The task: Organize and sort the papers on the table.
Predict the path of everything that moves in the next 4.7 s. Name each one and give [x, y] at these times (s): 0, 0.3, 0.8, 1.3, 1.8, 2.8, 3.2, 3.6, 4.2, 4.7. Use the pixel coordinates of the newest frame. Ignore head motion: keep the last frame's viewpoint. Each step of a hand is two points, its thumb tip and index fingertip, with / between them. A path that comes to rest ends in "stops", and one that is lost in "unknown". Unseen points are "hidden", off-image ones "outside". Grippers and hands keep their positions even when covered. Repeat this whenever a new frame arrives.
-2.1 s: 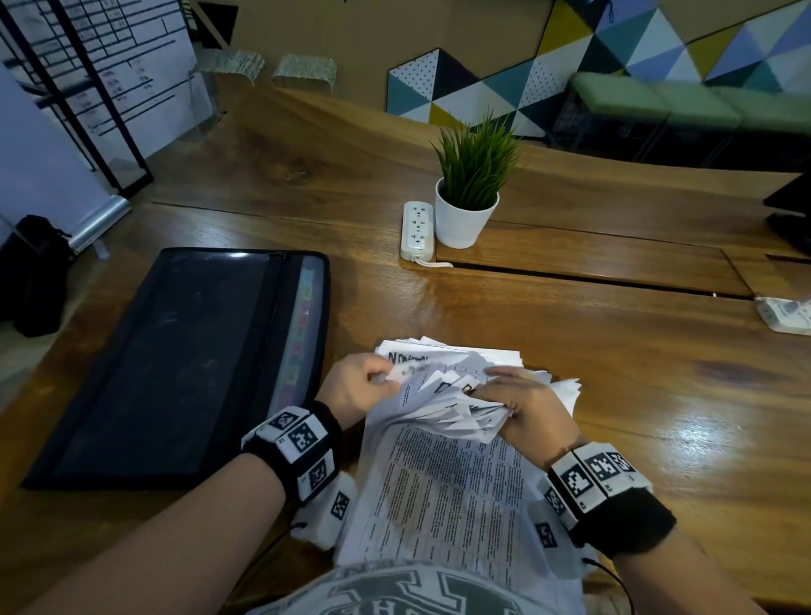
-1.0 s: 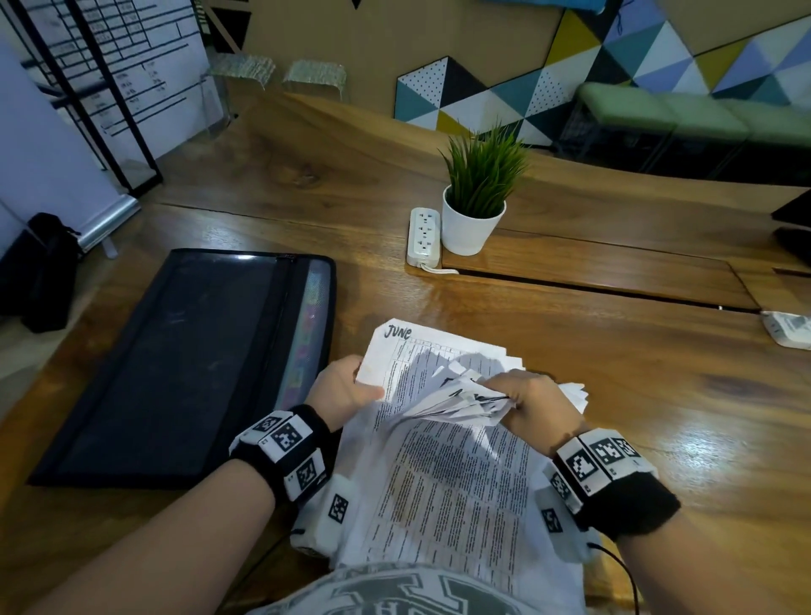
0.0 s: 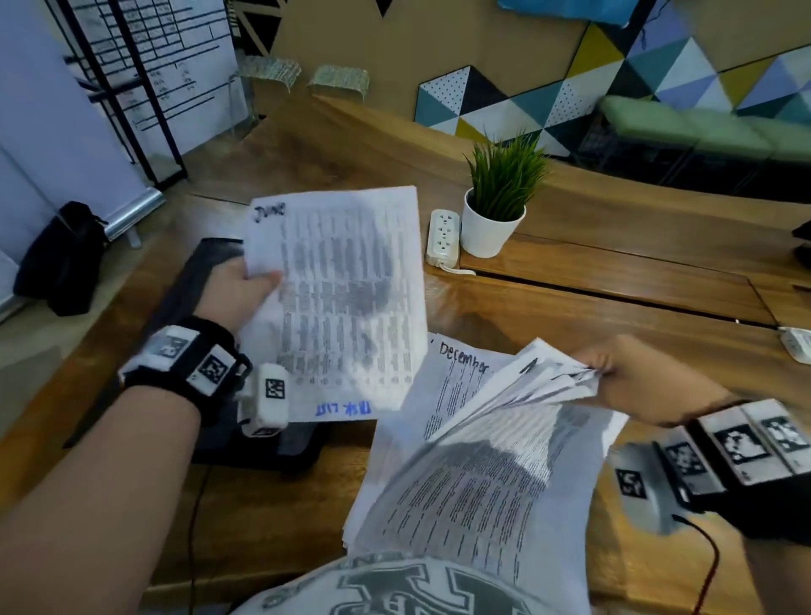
stack of printed papers: [488, 476] [511, 463] [472, 470] [469, 456] stops
sheet labeled June: [336, 304] [417, 371] hidden hidden hidden hidden hidden hidden hidden hidden
left hand: [282, 274]/[284, 264] [385, 344]/[391, 338] [440, 393]/[441, 380] [425, 370]/[426, 374] [431, 369]/[431, 379] [442, 367]/[432, 357] [423, 363]/[414, 361] [427, 371]/[416, 386] [411, 374]/[410, 370] [413, 367]/[411, 359]
right hand: [535, 413]/[536, 405] [564, 386]/[540, 364] [480, 375]/[479, 345] [504, 411]/[481, 401] [514, 420]/[475, 401] [488, 407]/[466, 392] [480, 404]/[470, 390] [499, 406]/[477, 390] [507, 410]/[482, 394] [505, 417]/[484, 398]

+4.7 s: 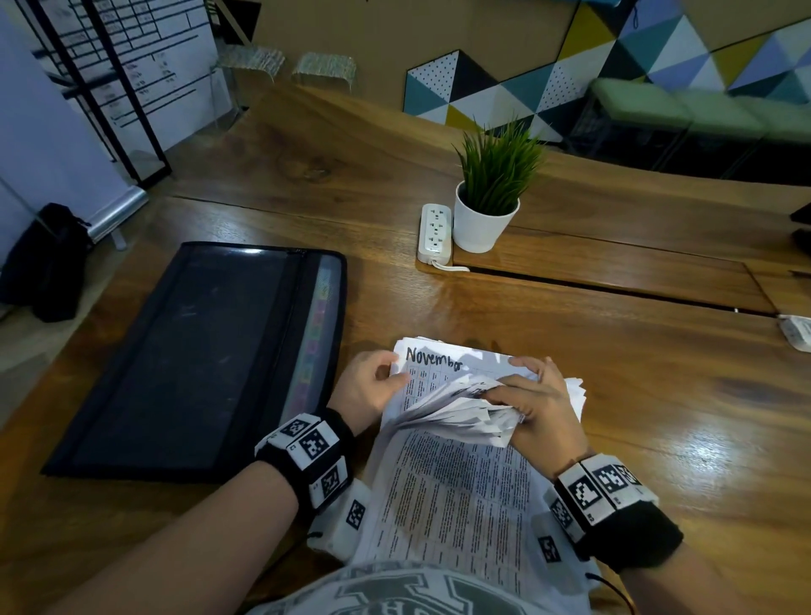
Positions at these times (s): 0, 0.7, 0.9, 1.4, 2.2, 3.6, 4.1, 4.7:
stack of printed papers: [463, 463] [463, 464] [464, 462] [465, 464] [467, 468] [524, 501] [476, 472] [477, 458]
sheet labeled June: hidden hidden hidden [446, 360] hidden [449, 357] [466, 333] [439, 329]
left hand: [407, 372]/[405, 364] [422, 388]/[429, 395] [414, 394]/[424, 389] [408, 386]/[405, 391] [418, 395]/[425, 399] [381, 318]/[384, 317] [430, 389]/[432, 402] [434, 378]/[412, 396]
right hand: [503, 421]/[481, 403] [507, 418]/[480, 402] [503, 419]/[479, 402] [517, 429]/[482, 408] [519, 429]/[485, 409] [628, 418]/[587, 412] [485, 381]/[476, 346] [515, 405]/[498, 369]

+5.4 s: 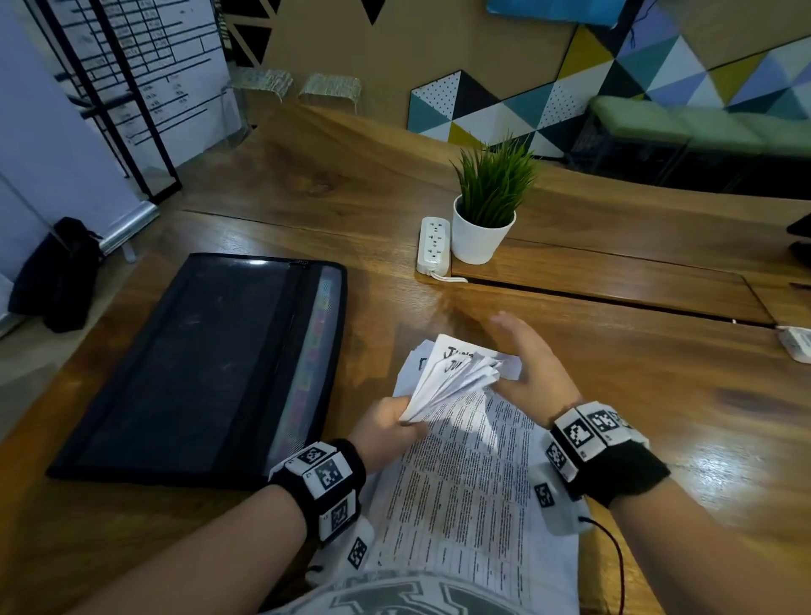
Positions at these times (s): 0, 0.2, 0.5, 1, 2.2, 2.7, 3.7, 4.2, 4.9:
stack of printed papers: [471, 476] [468, 478] [464, 469] [467, 473] [461, 468] [461, 470] [461, 476] [458, 483] [454, 483]
left hand: [431, 427]/[438, 417] [430, 440]/[429, 445] [406, 366]/[423, 379] [417, 396]/[414, 397] [421, 383]/[423, 394] [427, 407]/[430, 400] [433, 403]/[422, 365] [422, 395]/[414, 369] [429, 406]/[436, 395]
right hand: [484, 382]/[484, 320] [488, 399]/[469, 378] [485, 436]/[472, 428] [482, 439]/[471, 426] [499, 430]/[475, 418] [495, 429]/[471, 415] [497, 430]/[469, 411] [504, 444]/[469, 422] [503, 444]/[471, 415]

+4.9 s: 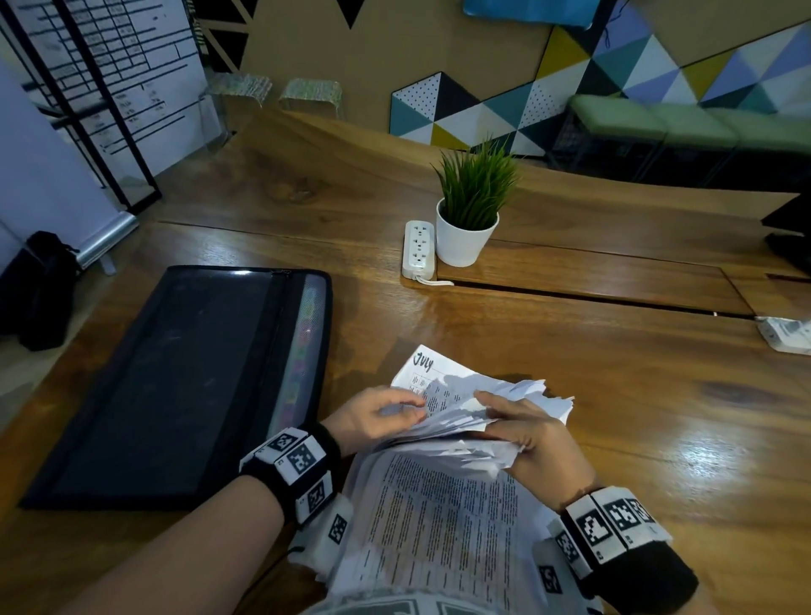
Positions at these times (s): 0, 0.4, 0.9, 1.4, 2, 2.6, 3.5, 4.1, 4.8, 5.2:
stack of printed papers: [446, 492] [450, 491] [450, 488] [447, 488] [450, 487] [458, 490] [453, 498] [447, 485] [454, 499] [451, 509]
sheet labeled July: hidden hidden hidden hidden [445, 387] [422, 386] [374, 371] [362, 252] [400, 273] [364, 201]
sheet labeled August: hidden [454, 381] [444, 386] [329, 413] stops
left hand: [418, 413]/[425, 402] [415, 394]/[395, 421] [413, 398]/[414, 371] [426, 412]/[407, 435] [412, 407]/[417, 410] [406, 407]/[417, 393] [321, 316]/[335, 320] [330, 160]/[342, 133] [335, 205]/[341, 183] [281, 122]/[282, 104]
right hand: [494, 449]/[460, 422] [493, 454]/[465, 430] [488, 452]/[469, 433] [489, 444]/[464, 431] [492, 445]/[466, 426] [493, 429]/[460, 402] [482, 420]/[453, 398] [487, 413]/[464, 409] [504, 417]/[472, 401] [544, 447]/[509, 453]

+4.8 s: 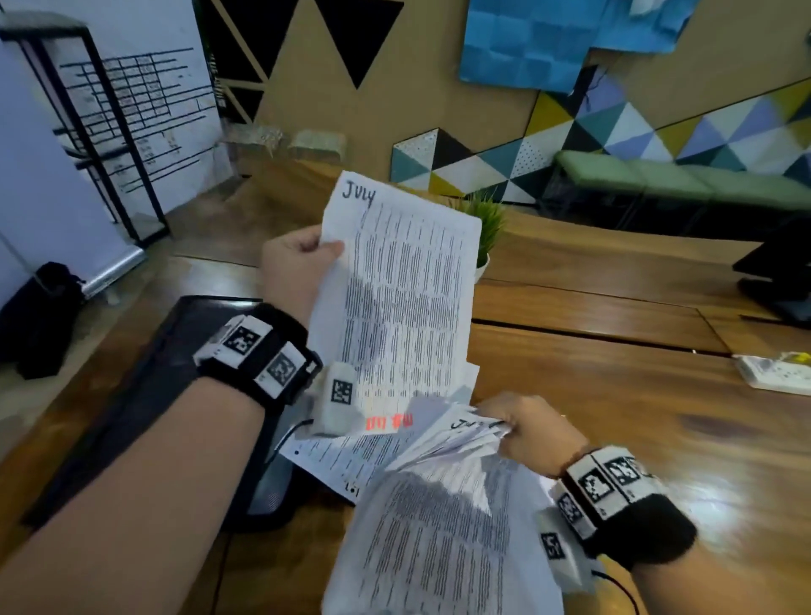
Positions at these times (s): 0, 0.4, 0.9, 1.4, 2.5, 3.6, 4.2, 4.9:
stack of printed papers: [446, 520] [443, 526] [476, 481] [456, 493] [504, 314] [478, 405] [493, 376] [501, 414]
sheet labeled July: [399, 304] [370, 241] [415, 390] hidden hidden hidden hidden hidden
left hand: [344, 244]/[350, 225] [304, 176]/[305, 162] [401, 382]/[398, 365] [420, 459]/[419, 436] [413, 292]/[421, 265] [427, 337]/[422, 321] [433, 318]/[405, 314] [433, 318]/[430, 305]
right hand: [493, 440]/[464, 425] [529, 467]/[497, 470] [519, 403]/[503, 392] [457, 395]/[462, 371] [576, 337]/[570, 316] [552, 370]/[574, 317] [554, 358]/[567, 342] [543, 382]/[550, 372]

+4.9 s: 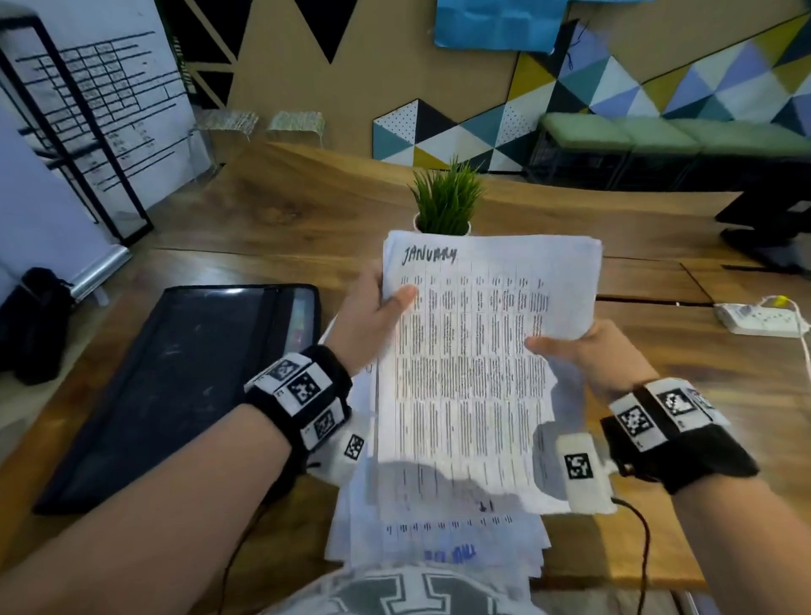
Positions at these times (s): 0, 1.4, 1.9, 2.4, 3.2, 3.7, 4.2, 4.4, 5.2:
stack of printed papers: [482, 374] [438, 460] [440, 457] [447, 457] [445, 458] [446, 456] [449, 457] [448, 460] [446, 463]
sheet labeled August: [360, 387] [360, 387] [360, 387] [360, 387] [360, 387] [360, 387] [360, 387] [376, 341] [381, 335]
left hand: [410, 287]/[406, 274] [366, 383]/[361, 382] [386, 391]/[387, 387] [365, 374]/[342, 348] [382, 384]/[386, 380] [390, 373]/[386, 360] [396, 379]/[399, 395] [350, 369]/[321, 337] [380, 359]/[380, 356]
right hand: [519, 339]/[528, 330] [439, 403]/[425, 389] [444, 410]/[430, 405] [453, 417]/[435, 408] [460, 413]/[439, 397] [463, 405]/[445, 400] [469, 412]/[450, 407] [464, 413]/[447, 404] [473, 412]/[460, 415]

